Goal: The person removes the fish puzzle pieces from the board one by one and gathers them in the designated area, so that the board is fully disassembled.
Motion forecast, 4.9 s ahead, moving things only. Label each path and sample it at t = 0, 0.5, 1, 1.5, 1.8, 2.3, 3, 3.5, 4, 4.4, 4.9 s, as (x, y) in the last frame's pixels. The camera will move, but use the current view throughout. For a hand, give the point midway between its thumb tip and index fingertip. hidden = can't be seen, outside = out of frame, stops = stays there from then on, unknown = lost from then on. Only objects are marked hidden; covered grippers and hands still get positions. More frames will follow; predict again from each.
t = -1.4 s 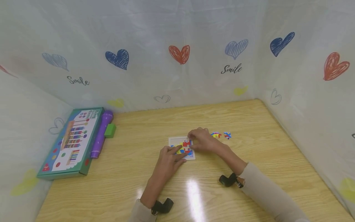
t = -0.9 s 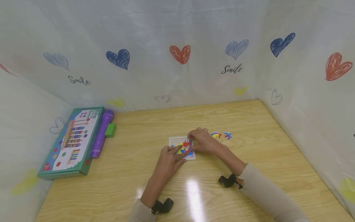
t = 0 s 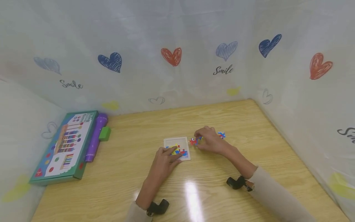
red puzzle piece with white spot: (193, 142) (199, 142) (205, 141) (211, 141) (214, 142) (217, 142) (220, 142) (222, 141) stops
right hand: (194, 143) (200, 144) (206, 144) (213, 143) (215, 144) (218, 144) (222, 143) (223, 144) stops

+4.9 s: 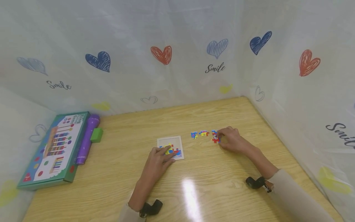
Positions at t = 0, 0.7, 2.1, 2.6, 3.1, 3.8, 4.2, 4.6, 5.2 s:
right hand: (219, 142) (213, 140) (192, 144) (187, 144) (182, 143) (176, 145) (173, 145) (171, 146) (170, 146)

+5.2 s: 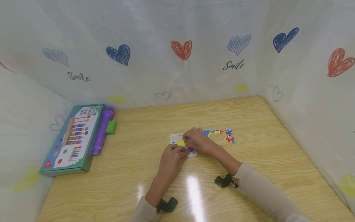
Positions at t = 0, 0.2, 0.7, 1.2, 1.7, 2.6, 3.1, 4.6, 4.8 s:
mostly yellow puzzle piece: (182, 144) (182, 144) (182, 143) (182, 143) (187, 140) (200, 141) (208, 140) (218, 140) (219, 139)
right hand: (183, 143) (183, 143) (183, 142) (184, 142) (189, 139) (203, 139) (210, 139) (221, 138) (222, 138)

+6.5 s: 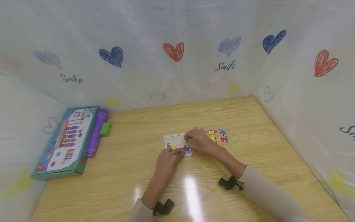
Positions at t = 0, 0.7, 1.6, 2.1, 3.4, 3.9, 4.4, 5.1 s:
yellow and blue puzzle piece with fish eye: (171, 146) (171, 146) (170, 146) (170, 146) (180, 141) (185, 140) (190, 140) (197, 140)
right hand: (185, 143) (175, 146) (173, 145) (173, 145) (183, 141) (188, 141) (193, 140) (200, 141)

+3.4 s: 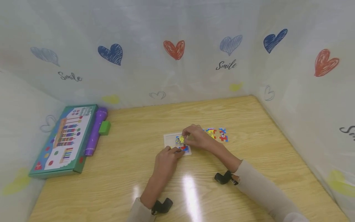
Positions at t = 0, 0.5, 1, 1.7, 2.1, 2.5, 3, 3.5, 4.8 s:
yellow and blue puzzle piece with fish eye: (180, 140) (185, 140) (190, 140) (197, 140) (200, 140) (204, 140) (204, 139) (206, 137) (206, 137)
right hand: (182, 140) (188, 140) (193, 140) (200, 140) (203, 139) (206, 140) (206, 140) (197, 144) (183, 144)

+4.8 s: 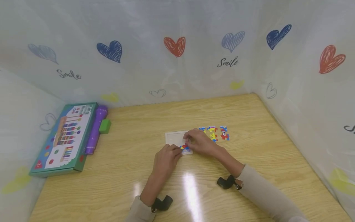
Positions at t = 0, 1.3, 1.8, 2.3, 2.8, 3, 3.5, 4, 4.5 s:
blue and red corner puzzle piece: (186, 147) (186, 147) (186, 146) (186, 146) (191, 144) (195, 144) (201, 144) (208, 145) (212, 145)
right hand: (184, 143) (185, 147) (186, 148) (186, 148) (192, 146) (196, 145) (203, 146) (209, 146) (214, 147)

